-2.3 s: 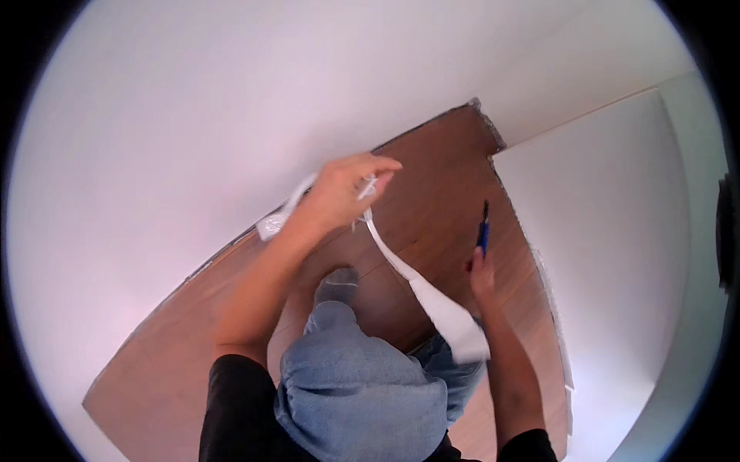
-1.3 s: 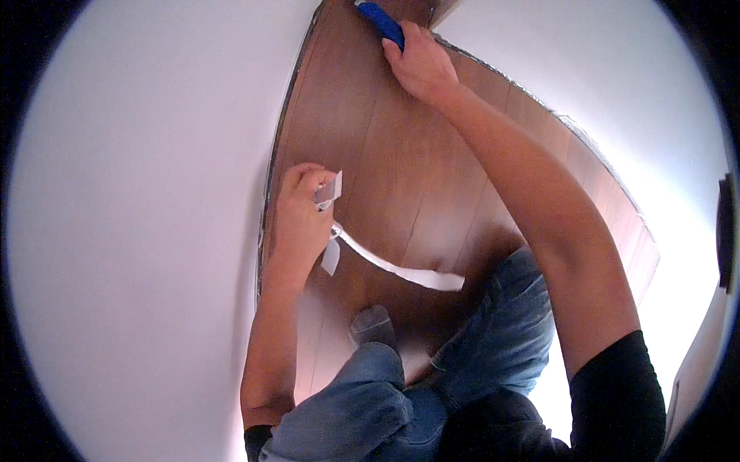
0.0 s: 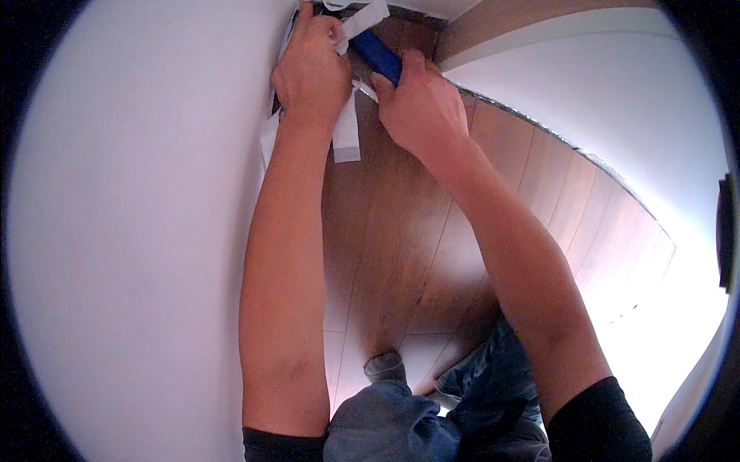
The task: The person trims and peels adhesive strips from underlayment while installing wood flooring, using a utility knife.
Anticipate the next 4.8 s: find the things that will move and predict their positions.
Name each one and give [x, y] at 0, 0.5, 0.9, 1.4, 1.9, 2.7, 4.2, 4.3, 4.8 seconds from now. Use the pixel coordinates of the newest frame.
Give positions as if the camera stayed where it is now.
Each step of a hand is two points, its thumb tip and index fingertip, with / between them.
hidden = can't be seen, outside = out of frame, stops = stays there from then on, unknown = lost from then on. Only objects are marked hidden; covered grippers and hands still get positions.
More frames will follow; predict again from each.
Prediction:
blue utility knife: [372, 52] [398, 70] [418, 73] [403, 90] [419, 82] [441, 78] [346, 111] [349, 90] [348, 52]
bunch of white and silver underlayment strips: [345, 83] [347, 81] [348, 82] [348, 74] [344, 69] [360, 67] [353, 322] stops
left hand: [333, 50]/[331, 28] [335, 49]/[328, 26] [333, 51]/[333, 18] [337, 38]/[336, 13] [340, 19]/[320, 14] [365, 50]/[347, 18] [359, 319]/[351, 310] stops
right hand: [382, 81]/[406, 70] [402, 97]/[431, 91] [421, 105]/[451, 101] [409, 126]/[437, 114] [416, 127]/[444, 114] [433, 127]/[456, 111] [342, 89]/[334, 92] [347, 66]/[339, 68] [344, 31]/[335, 29]

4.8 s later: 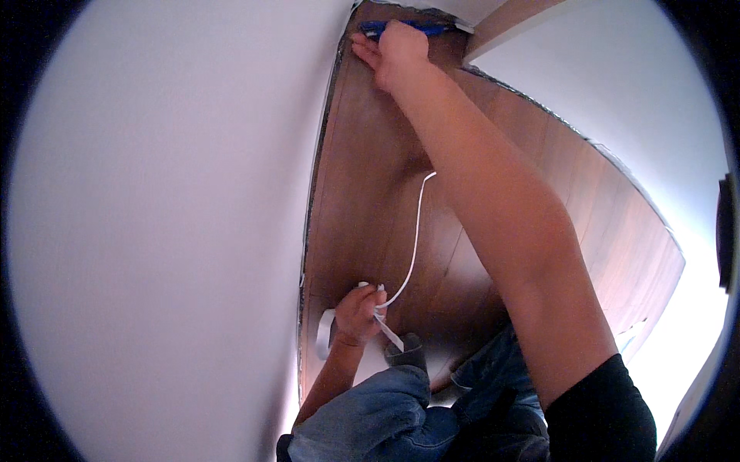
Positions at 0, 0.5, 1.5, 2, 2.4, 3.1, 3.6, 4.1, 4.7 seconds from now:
blue utility knife: [407, 29] [398, 22] [420, 57] [432, 50] [435, 52] [399, 140] stops
bunch of white and silver underlayment strips: [376, 310] [378, 310] [378, 308] [378, 307] [377, 308] [377, 308] [376, 308] [378, 306] [379, 279]
left hand: [381, 303]/[376, 294] [384, 299]/[380, 296] [384, 300]/[382, 294] [384, 299]/[381, 292] [383, 301]/[381, 294] [382, 299]/[380, 291] [382, 298]/[381, 290] [383, 297]/[381, 292] [382, 283]/[377, 267]
right hand: [389, 25]/[379, 24] [374, 21]/[366, 19] [409, 65]/[400, 71] [435, 78]/[450, 55] [436, 71]/[453, 51] [434, 74]/[439, 56] [443, 33]/[452, 28] [433, 59]/[432, 51] [389, 286]/[389, 280]

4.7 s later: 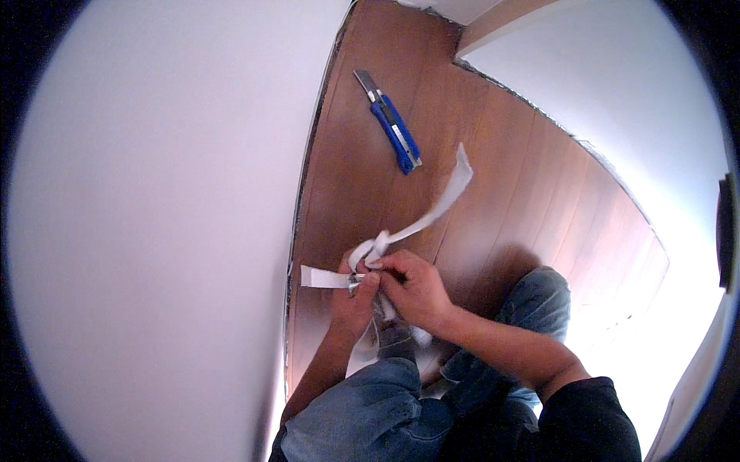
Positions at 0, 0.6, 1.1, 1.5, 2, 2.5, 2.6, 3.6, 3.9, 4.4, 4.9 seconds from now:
blue utility knife: [391, 124] [391, 124] [391, 124] [391, 124] [391, 124] [391, 124] [388, 126] [466, 105] [449, 115] [514, 142] [569, 178]
bunch of white and silver underlayment strips: [368, 266] [365, 285] [365, 287] [360, 278] [356, 293] [353, 289] [360, 293] [365, 143] [365, 134] [370, 139] [392, 128]
left hand: [371, 270]/[365, 255] [369, 264]/[360, 262] [372, 273]/[363, 272] [373, 270]/[359, 251] [354, 268]/[359, 268] [348, 265]/[353, 264] [362, 271]/[362, 272] [389, 102]/[379, 92] [399, 81]/[384, 71] [399, 94]/[395, 78] [417, 103]/[414, 83]
right hand: [378, 273]/[378, 268] [415, 28]/[417, 19] [424, 35]/[429, 32] [397, 222]/[398, 218] [398, 203]/[400, 191] [391, 190]/[402, 172] [394, 150]/[410, 128] [485, 124]/[478, 93] [480, 152]/[456, 111] [527, 167]/[523, 136] [569, 194]/[575, 173]

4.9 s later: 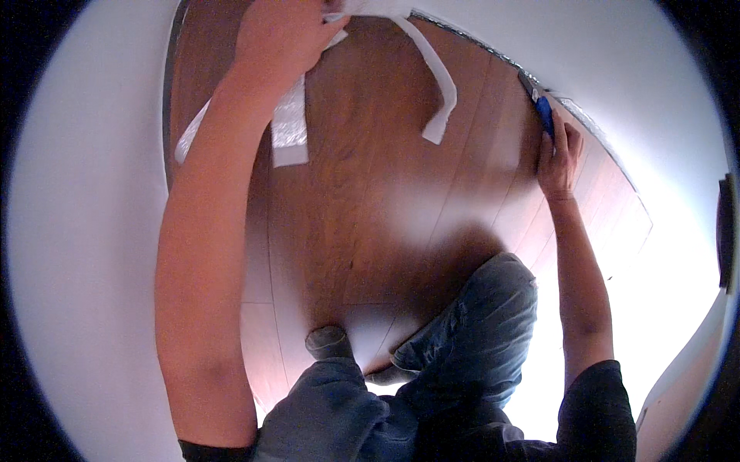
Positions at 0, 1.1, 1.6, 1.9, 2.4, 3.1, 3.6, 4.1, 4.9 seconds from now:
blue utility knife: [543, 111] [569, 129] [594, 143] [595, 166] [593, 200] [590, 228] [596, 221] [593, 205] [532, 325]
bunch of white and silver underlayment strips: [314, 55] [477, 150] [512, 97] [505, 91] [495, 86] [483, 72] [541, 250] [545, 220] [627, 189]
long silver underlayment strip: [592, 125] [592, 125] [551, 78] [525, 55] [539, 68] [540, 60] [538, 159] [600, 154] hidden
left hand: [344, 24]/[337, 3] [521, 123]/[494, 109] [550, 78]/[517, 54] [544, 71]/[514, 49] [532, 61]/[507, 47] [518, 47]/[492, 32] [551, 233]/[550, 228] [562, 204]/[559, 182] [660, 176]/[652, 168]
right hand: [544, 130]/[551, 107] [563, 134]/[572, 120] [581, 143]/[588, 132] [596, 161]/[600, 151] [610, 175]/[613, 166] [582, 236]/[588, 233] [587, 220]/[592, 219] [581, 203]/[586, 201] [526, 326]/[527, 329]

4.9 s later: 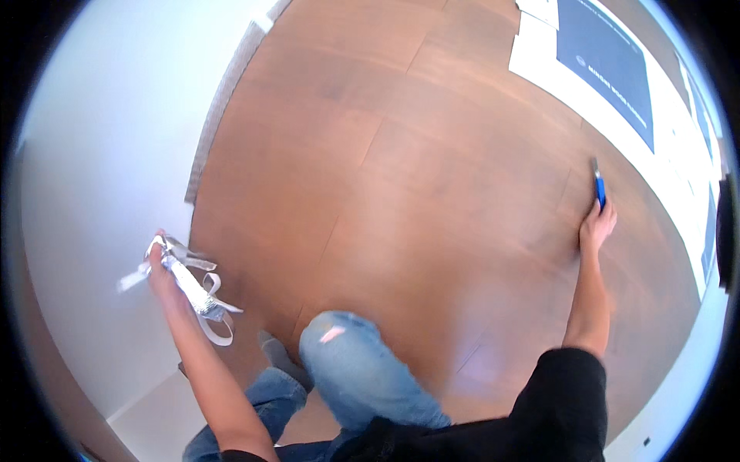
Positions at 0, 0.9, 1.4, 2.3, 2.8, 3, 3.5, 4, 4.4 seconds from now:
blue utility knife: [600, 189] [580, 182] [598, 177] [626, 166] [581, 74] [550, 34] outside [226, 192] [229, 193]
bunch of white and silver underlayment strips: [185, 275] [193, 165] outside hidden [177, 150] [242, 287] [256, 239] [248, 221] [251, 222]
long silver underlayment strip: [220, 102] [220, 102] [220, 102] [220, 102] [220, 102] [220, 102] [220, 102] [220, 102] [237, 113]
left hand: [148, 242]/[157, 238] [144, 115]/[156, 99] outside unknown
right hand: [600, 197]/[610, 193] [580, 196]/[590, 189] [598, 186]/[607, 182] [613, 151]/[620, 153] [576, 64]/[579, 61] [571, 48]/[574, 46] outside [234, 179]/[230, 179] [239, 183]/[236, 178]

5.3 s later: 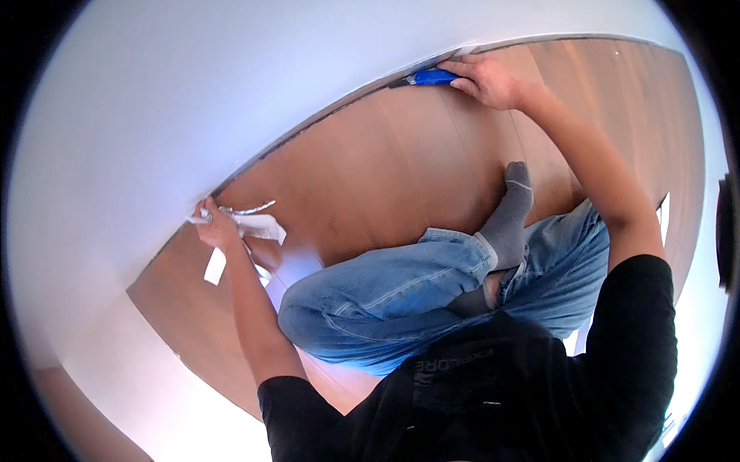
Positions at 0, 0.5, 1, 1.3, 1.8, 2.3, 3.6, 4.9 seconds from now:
blue utility knife: [429, 77] [507, 59] [543, 179] [570, 125] [481, 59] [516, 43] [625, 276] [605, 270]
bunch of white and silver underlayment strips: [239, 229] [235, 226] [231, 207] [189, 289] [432, 117] [440, 106] [519, 86] hidden
long silver underlayment strip: [318, 115] [333, 103] [325, 96] [292, 193] [361, 111] [393, 77] hidden hidden
left hand: [209, 197]/[207, 202] [207, 198]/[205, 203] [198, 200]/[198, 198] [166, 310]/[167, 298] [447, 61]/[417, 73] [447, 49]/[425, 59] [526, 33]/[522, 25] unknown
right hand: [455, 81]/[444, 65] [529, 70]/[520, 57] [561, 197]/[556, 175] [578, 147]/[577, 128] [495, 71]/[486, 56] [531, 54]/[523, 43] [621, 275]/[621, 278] [599, 277]/[603, 281]

